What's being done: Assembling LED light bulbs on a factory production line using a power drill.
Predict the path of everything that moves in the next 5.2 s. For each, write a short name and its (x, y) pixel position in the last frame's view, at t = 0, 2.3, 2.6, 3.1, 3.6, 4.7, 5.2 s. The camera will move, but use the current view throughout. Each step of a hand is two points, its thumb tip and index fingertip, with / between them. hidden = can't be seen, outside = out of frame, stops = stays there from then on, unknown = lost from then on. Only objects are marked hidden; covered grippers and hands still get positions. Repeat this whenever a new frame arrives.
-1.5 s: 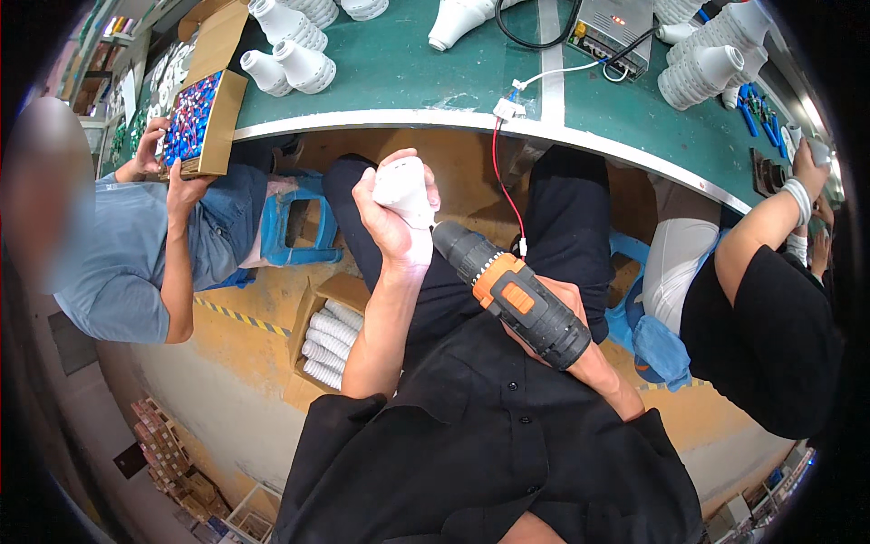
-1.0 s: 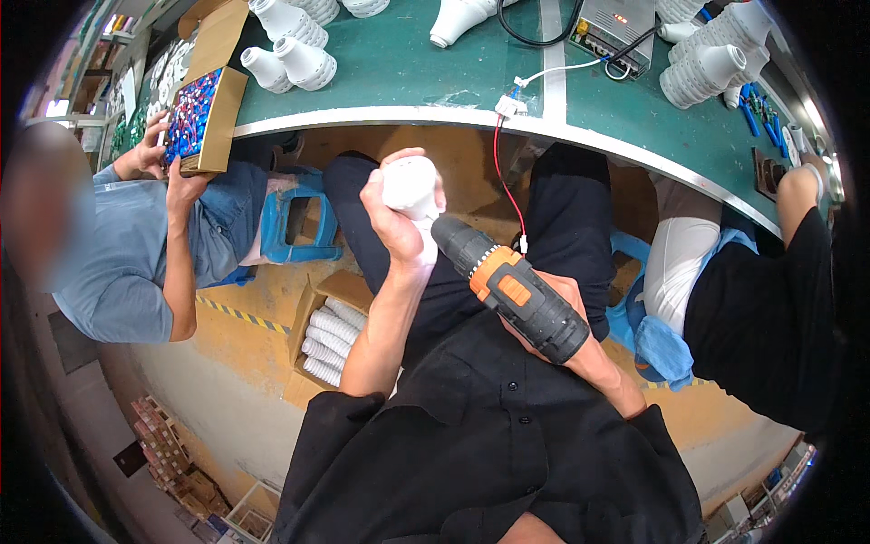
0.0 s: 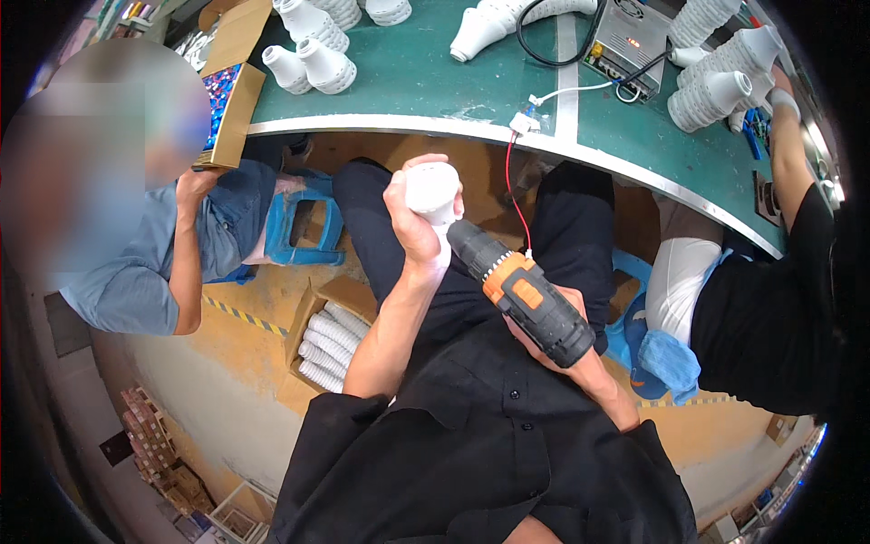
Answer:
black and orange cordless drill: (523, 295) (527, 296) (524, 294) (520, 289) (523, 292) (539, 298) (548, 285)
white plastic bulb housing: (432, 193) (433, 183) (430, 186) (438, 188) (438, 189) (407, 174) (410, 54)
left hand: (391, 173)/(443, 159) (391, 164)/(439, 150) (387, 166)/(438, 150) (394, 168)/(445, 153) (396, 168)/(445, 155) (367, 147)/(421, 138) (405, 85)/(391, 45)

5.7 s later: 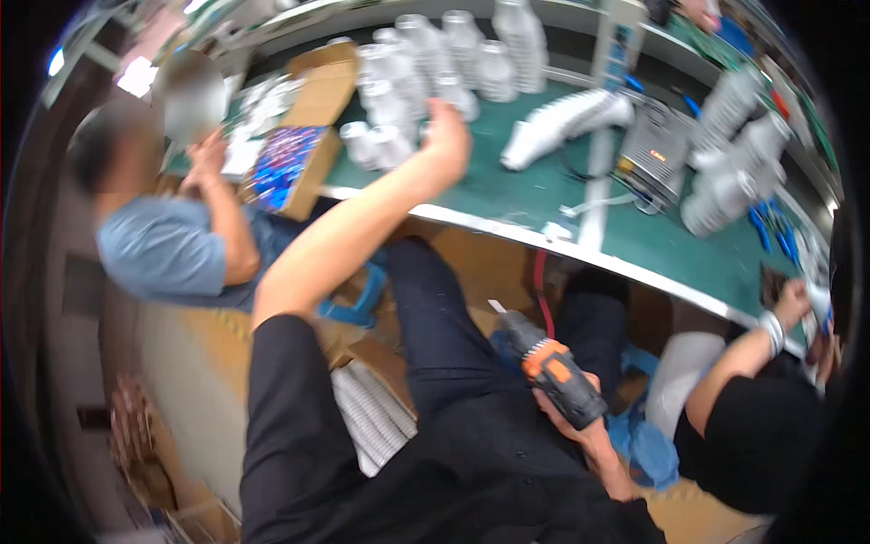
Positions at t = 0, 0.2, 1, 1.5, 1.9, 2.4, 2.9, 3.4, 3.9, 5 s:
black and orange cordless drill: (555, 369) (541, 370) (560, 364) (551, 369) (540, 385) (529, 389) (526, 388) (535, 386) (542, 384) (544, 381)
white plastic bulb housing: (522, 147) (522, 147) (477, 175) (426, 294) (443, 307) (451, 301) stops
left hand: (439, 155)/(445, 131) (498, 161)/(480, 112) (477, 189)/(482, 154) (404, 266)/(442, 264) (402, 279)/(454, 271) (411, 280)/(456, 270) (414, 285)/(456, 272) (420, 286)/(460, 271) (426, 286)/(465, 273) (431, 283)/(468, 271)

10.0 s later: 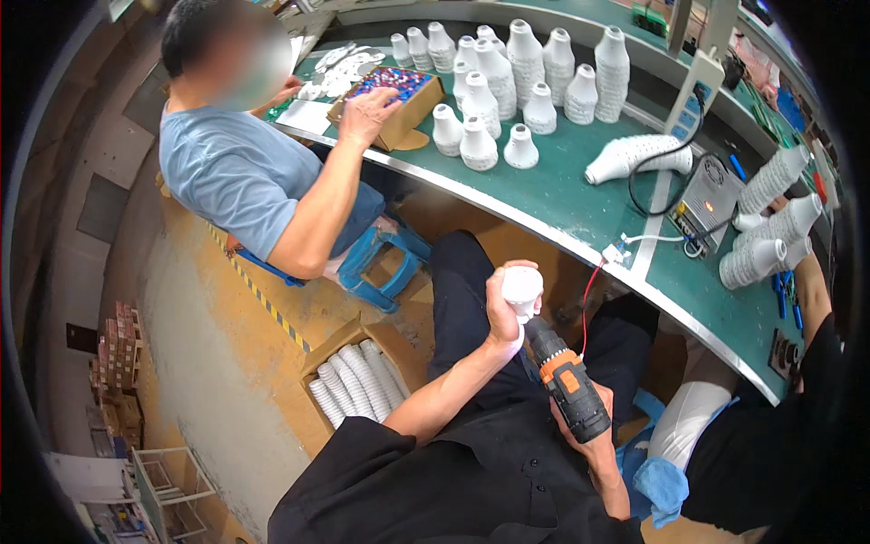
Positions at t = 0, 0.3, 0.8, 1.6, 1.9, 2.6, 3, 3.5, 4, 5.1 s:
black and orange cordless drill: (567, 379) (556, 380) (557, 384) (555, 383) (557, 390) (594, 378) (577, 380) (572, 382) (564, 379) (595, 371)
white plastic bulb housing: (522, 291) (508, 278) (509, 282) (506, 278) (499, 273) (497, 249) (556, 143) (547, 134) hidden (560, 128)
white plastic bulb housing: (604, 166) (604, 166) (604, 166) (604, 166) (604, 166) (604, 166) (604, 166) (604, 166) (624, 147) (567, 179)
left hand: (495, 267)/(531, 266) (482, 256)/(523, 253) (484, 259)/(525, 256) (482, 255)/(523, 252) (475, 247)/(516, 245) (503, 235)/(509, 221) (532, 155)/(558, 121) (536, 120)/(544, 118) (612, 166)/(608, 138) (577, 196)/(561, 148)
right hand: (554, 402)/(558, 388) (550, 399)/(557, 384) (551, 402)/(558, 387) (551, 403)/(560, 387) (553, 408)/(562, 393) (577, 399)/(587, 387) (565, 399)/(574, 390) (567, 409)/(576, 385) (561, 410)/(570, 387) (572, 396)/(575, 388)

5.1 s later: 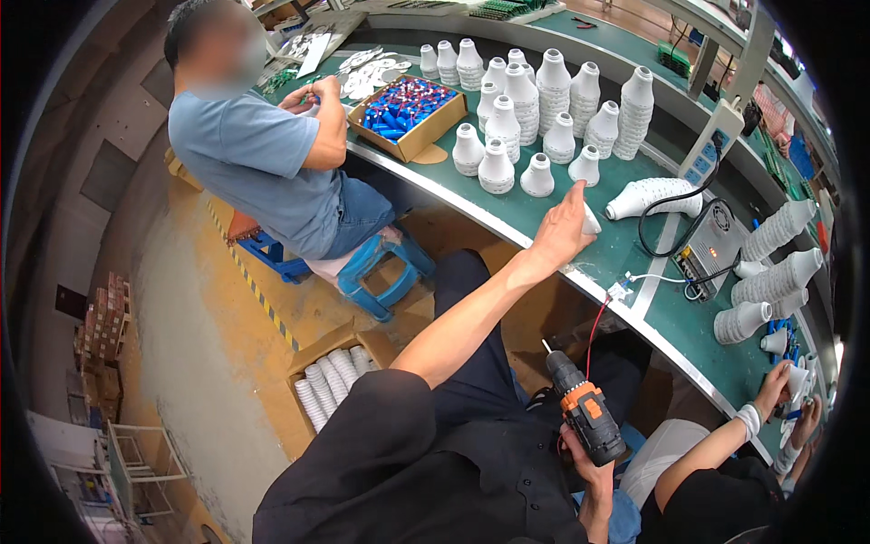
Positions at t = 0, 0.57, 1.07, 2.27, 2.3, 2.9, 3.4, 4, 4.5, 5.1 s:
black and orange cordless drill: (587, 408) (567, 420) (555, 430) (552, 426) (552, 427) (552, 429) (551, 429) (552, 427) (552, 426) (559, 424)
white plastic bulb housing: (587, 220) (504, 319) (511, 324) (514, 324) (514, 324) (516, 324) (516, 324) (519, 323) (520, 324) (525, 327)
left hand: (593, 237)/(585, 188) (492, 287)/(525, 294) (496, 295)/(527, 295) (498, 293)/(531, 308) (498, 293)/(532, 308) (499, 295)/(534, 308) (501, 295)/(534, 307) (503, 293)/(537, 306) (505, 295)/(538, 307) (510, 297)/(542, 312)
right hand: (562, 430)/(566, 423) (552, 437)/(563, 426) (545, 445)/(555, 435) (541, 443)/(550, 429) stops

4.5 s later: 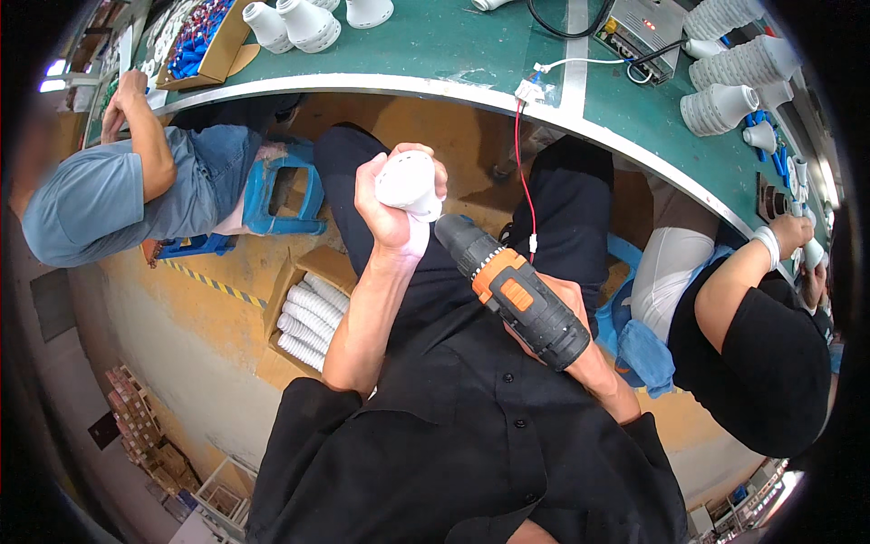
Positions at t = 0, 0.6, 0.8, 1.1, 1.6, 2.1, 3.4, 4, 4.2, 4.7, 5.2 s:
black and orange cordless drill: (514, 292) (522, 287) (519, 286) (517, 281) (514, 278) (514, 275) (511, 287) (508, 285) (503, 290) (469, 275) (470, 269)
white plastic bulb housing: (409, 185) (420, 186) (417, 190) (417, 186) (425, 190) (420, 185) (407, 181) (403, 181) (405, 177) (389, 181) (389, 176)
left hand: (377, 159)/(427, 153) (384, 157)/(436, 156) (382, 161)/(432, 159) (382, 159)/(432, 155) (392, 160)/(439, 160) (389, 155)/(437, 157) (375, 155)/(422, 151) (373, 154)/(418, 148) (364, 156)/(412, 144) (364, 147)/(405, 143) (365, 141)/(406, 138)
right hand: (507, 316)/(510, 296) (511, 312)/(512, 293) (510, 317)/(512, 296) (509, 314)/(511, 295) (508, 311)/(510, 293) (506, 308)/(508, 292) (508, 310)/(509, 296) (507, 309)/(506, 290) (499, 312)/(500, 287) (484, 312)/(493, 288) (480, 311)/(496, 286)

